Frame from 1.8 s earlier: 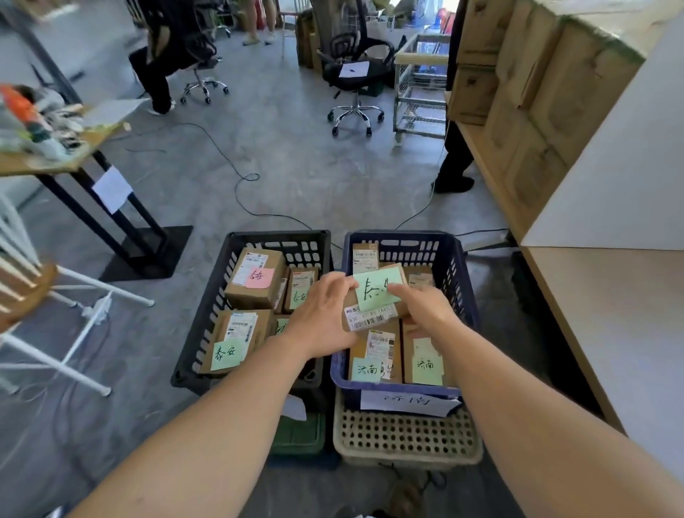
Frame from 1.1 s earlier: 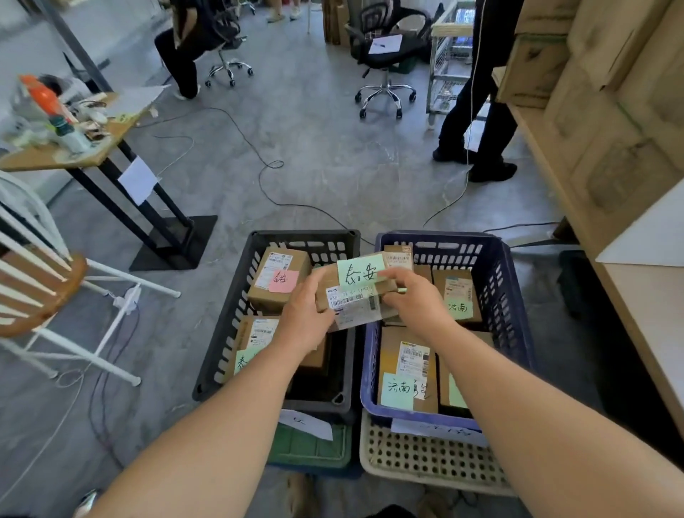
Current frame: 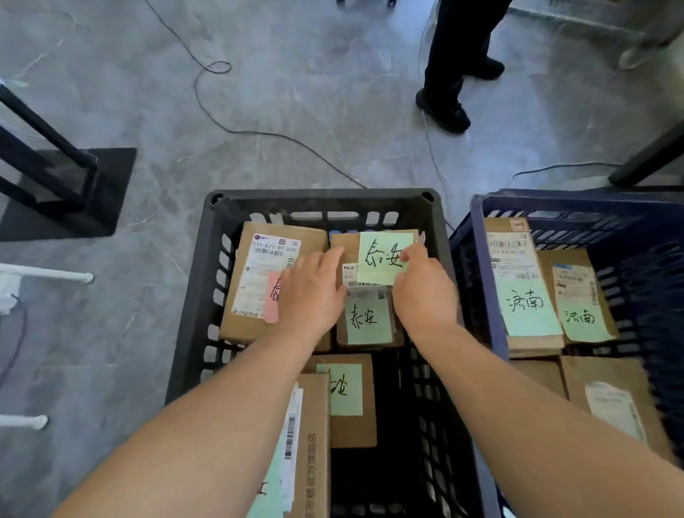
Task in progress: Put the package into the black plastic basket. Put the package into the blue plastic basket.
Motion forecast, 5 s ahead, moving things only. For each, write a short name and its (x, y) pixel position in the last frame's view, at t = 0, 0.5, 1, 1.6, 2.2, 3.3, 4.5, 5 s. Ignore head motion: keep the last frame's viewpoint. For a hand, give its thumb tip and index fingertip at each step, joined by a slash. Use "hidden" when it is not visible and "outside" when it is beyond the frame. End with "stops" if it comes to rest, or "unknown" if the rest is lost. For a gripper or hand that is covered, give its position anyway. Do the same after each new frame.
small cardboard box with green 泰安 note: (373, 260) (367, 247) (376, 261) stops
left hand: (346, 278)/(340, 239) (352, 269)/(344, 241) (420, 364)/(386, 297) outside unknown
right hand: (409, 271)/(406, 252) (390, 269)/(393, 237) (451, 400)/(447, 350) outside unknown

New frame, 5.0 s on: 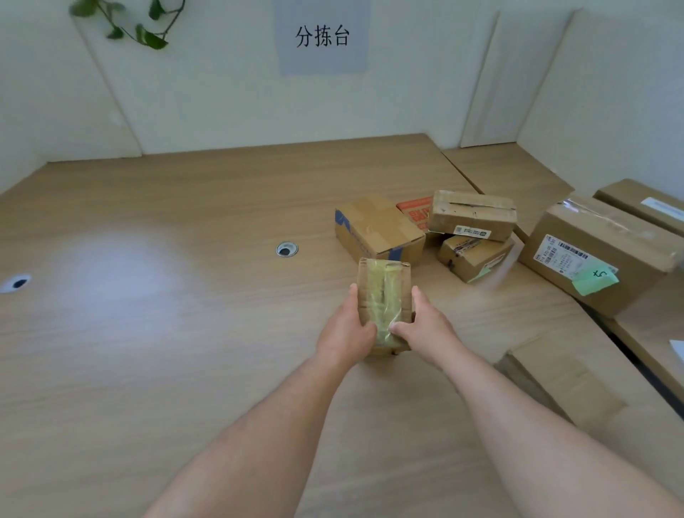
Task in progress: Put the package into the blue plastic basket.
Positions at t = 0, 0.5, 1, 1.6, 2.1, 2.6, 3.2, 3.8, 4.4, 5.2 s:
yellow-taped cardboard box with green 济南 note: (385, 304) (344, 451) outside outside outside outside outside outside outside outside
left hand: (368, 322)/(350, 281) (343, 422)/(313, 379) outside/(144, 500) outside outside outside outside outside outside outside
right hand: (390, 324)/(416, 283) (348, 397)/(363, 398) (227, 499)/(250, 504) outside outside outside outside outside outside outside

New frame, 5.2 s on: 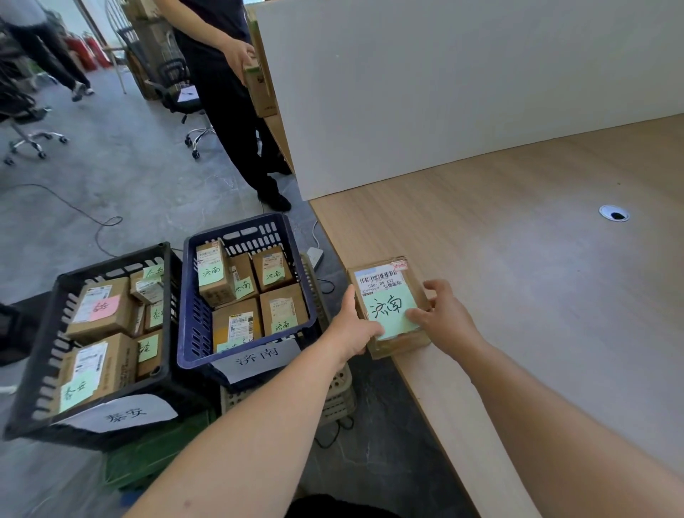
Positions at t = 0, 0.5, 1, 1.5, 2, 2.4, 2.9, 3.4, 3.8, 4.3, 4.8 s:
yellow-taped cardboard box with green 济南 note: (388, 305) (304, 278) (231, 257) (246, 251) (243, 256) stops
left hand: (381, 330)/(352, 283) (282, 303)/(269, 258) (212, 281)/(198, 244) (234, 264)/(221, 239) (230, 262)/(228, 254) (225, 263)/(220, 250) (231, 277)/(225, 255) (307, 306)/(297, 260) outside/(469, 435) outside unknown
right hand: (409, 308)/(422, 283) (314, 298)/(309, 252) (232, 274)/(229, 239) (250, 260)/(247, 235) (250, 262)/(245, 244) (250, 261)/(247, 250) (246, 271)/(253, 252) (318, 312)/(335, 277) outside unknown

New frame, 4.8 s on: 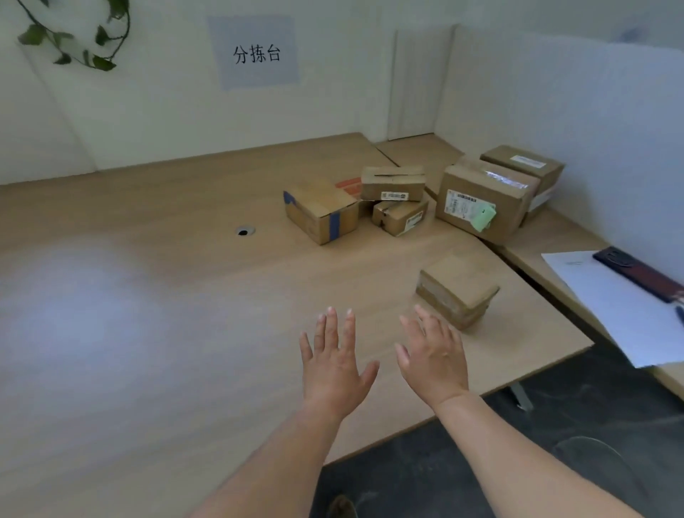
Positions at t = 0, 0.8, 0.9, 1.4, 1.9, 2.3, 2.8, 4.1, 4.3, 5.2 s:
plain cardboard box with green 济南 note: (457, 290) (458, 284) (458, 283) (421, 282) (337, 306) (209, 374) outside hidden hidden hidden
left hand: (374, 354)/(346, 306) (456, 283)/(423, 269) (460, 281)/(422, 270) (425, 291)/(383, 262) (342, 313)/(302, 291) (142, 355)/(163, 381) outside unknown
right hand: (402, 368)/(407, 333) (475, 271)/(487, 254) (471, 273)/(480, 264) (427, 282)/(426, 246) (345, 311)/(334, 259) (199, 350)/(207, 333) outside outside unknown

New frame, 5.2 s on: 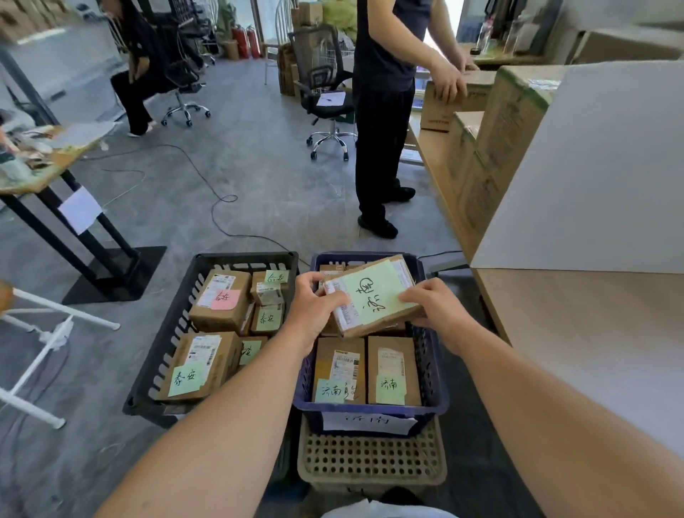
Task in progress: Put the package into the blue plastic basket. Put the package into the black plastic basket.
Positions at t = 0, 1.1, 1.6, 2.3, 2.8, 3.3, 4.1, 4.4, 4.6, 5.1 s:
plain cardboard box with green 济南 note: (373, 294) (369, 297) (393, 311) (393, 286) (395, 293) stops
left hand: (346, 299)/(327, 278) (350, 302)/(338, 273) (387, 320)/(382, 299) (386, 295)/(384, 282) (373, 315)/(368, 295) (372, 333)/(367, 297) outside/(570, 495) outside unknown
right hand: (397, 295)/(405, 289) (383, 311)/(389, 282) (410, 317)/(404, 300) (399, 298)/(400, 281) (396, 317)/(394, 307) (383, 329)/(391, 306) outside outside unknown

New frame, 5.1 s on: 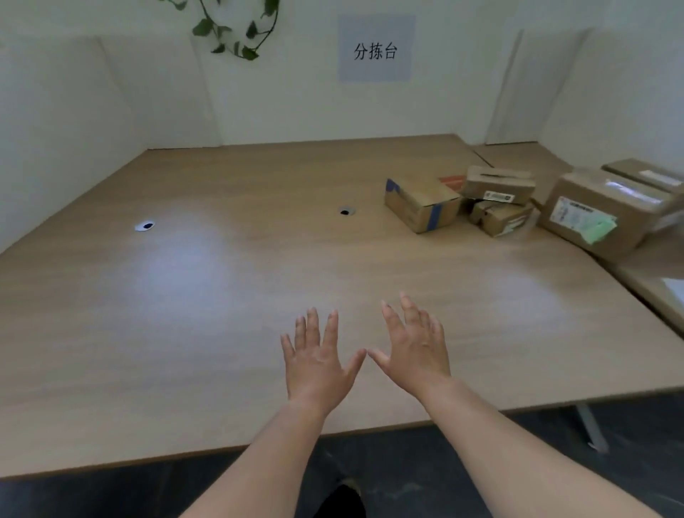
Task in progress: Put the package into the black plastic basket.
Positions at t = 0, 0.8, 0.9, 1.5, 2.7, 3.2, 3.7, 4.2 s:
cardboard box with blue tape: (422, 203) (422, 203) (422, 203) (424, 196) (359, 254) (239, 309) (45, 462) outside
left hand: (362, 344)/(330, 305) (398, 242)/(376, 216) (406, 237)/(384, 211) (430, 194)/(408, 180) (357, 256)/(338, 239) (166, 266)/(175, 295) outside outside
right hand: (365, 344)/(385, 296) (428, 241)/(435, 233) (438, 236)/(441, 230) (452, 190)/(455, 177) (379, 247)/(380, 231) (247, 231)/(251, 266) (36, 393)/(69, 404) outside

